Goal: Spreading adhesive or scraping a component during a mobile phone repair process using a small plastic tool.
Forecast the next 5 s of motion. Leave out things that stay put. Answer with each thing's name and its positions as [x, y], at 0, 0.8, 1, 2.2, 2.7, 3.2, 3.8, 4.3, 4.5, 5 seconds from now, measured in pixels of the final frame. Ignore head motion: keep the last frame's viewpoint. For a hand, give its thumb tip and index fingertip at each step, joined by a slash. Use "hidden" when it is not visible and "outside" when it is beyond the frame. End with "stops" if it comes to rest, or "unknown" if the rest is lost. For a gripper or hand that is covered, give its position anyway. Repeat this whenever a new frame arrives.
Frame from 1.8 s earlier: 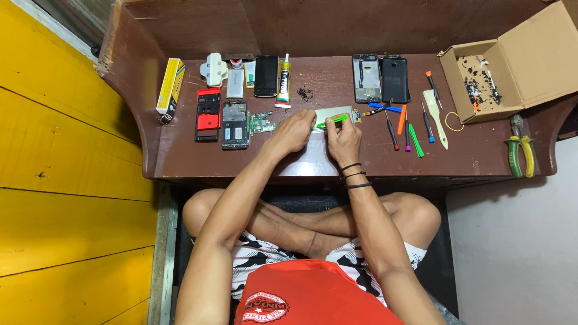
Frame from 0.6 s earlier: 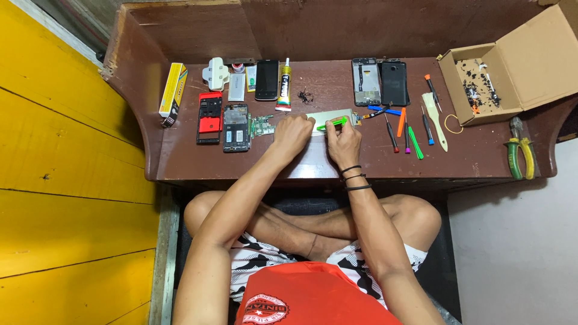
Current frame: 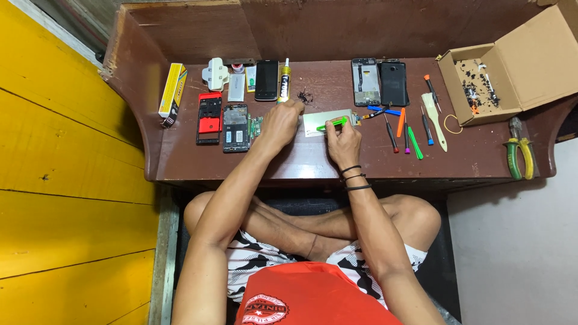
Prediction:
left hand: [293, 115]/[299, 113] [299, 102]/[301, 98] [301, 106]/[301, 104] [301, 102]/[303, 95] [298, 101]/[302, 92] [301, 105]/[302, 95] [299, 98]/[302, 87] [297, 96]/[299, 82] [297, 93]/[298, 79] [299, 97]/[304, 88]

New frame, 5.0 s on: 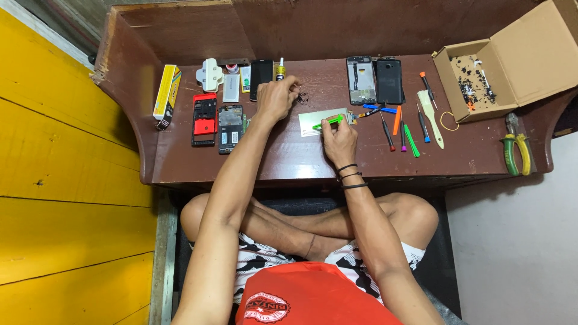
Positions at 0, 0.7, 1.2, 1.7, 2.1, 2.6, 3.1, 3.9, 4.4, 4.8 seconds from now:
left hand: [294, 96]/[299, 87] [293, 104]/[299, 83] [299, 96]/[293, 97] [300, 90]/[294, 94] [295, 100]/[296, 95] [297, 110]/[299, 97] [304, 134]/[305, 127] [305, 133]/[305, 130] [303, 128]/[303, 127] [303, 124]/[305, 127]

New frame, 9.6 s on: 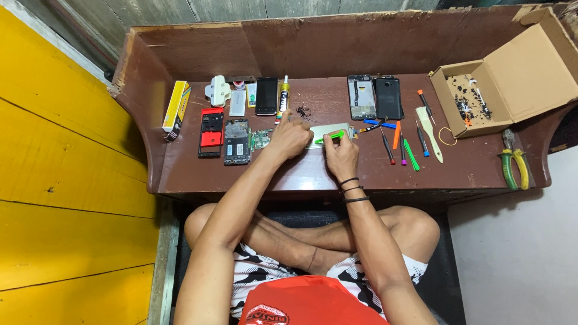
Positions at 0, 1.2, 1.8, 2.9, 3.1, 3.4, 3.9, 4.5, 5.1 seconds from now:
left hand: [306, 135]/[306, 138] [306, 141]/[303, 141] [308, 142]/[304, 141] [306, 140]/[306, 138] [306, 141]/[307, 138] [306, 139]/[308, 135] [306, 147]/[307, 143] stops

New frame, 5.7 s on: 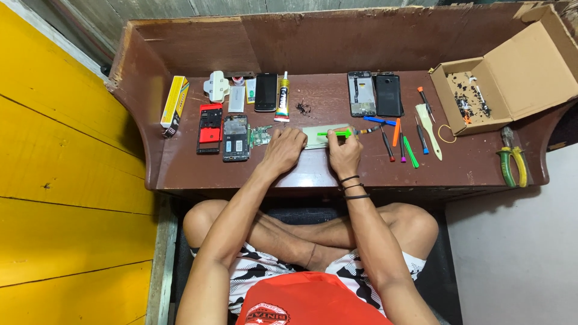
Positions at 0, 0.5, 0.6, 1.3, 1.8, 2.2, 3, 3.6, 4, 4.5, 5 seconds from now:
left hand: [308, 144]/[301, 143] [307, 142]/[303, 142] [308, 141]/[303, 141] [307, 141]/[307, 144] [307, 140]/[303, 143] [306, 143]/[306, 143] [307, 142]/[307, 144] [309, 144]/[307, 144] [310, 142]/[307, 143] [309, 142]/[309, 141] [302, 116]/[302, 115]
right hand: [331, 132]/[333, 133] [325, 138]/[325, 140] stops

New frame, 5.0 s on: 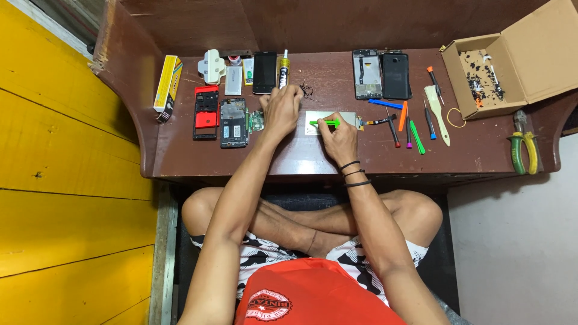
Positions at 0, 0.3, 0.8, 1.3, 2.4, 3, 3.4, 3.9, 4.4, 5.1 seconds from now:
left hand: [300, 97]/[300, 96] [310, 90]/[304, 91] [314, 97]/[311, 101] [305, 94]/[307, 95] [303, 106]/[306, 100] [303, 132]/[306, 130] [305, 138]/[308, 134] [307, 131]/[306, 129] stops

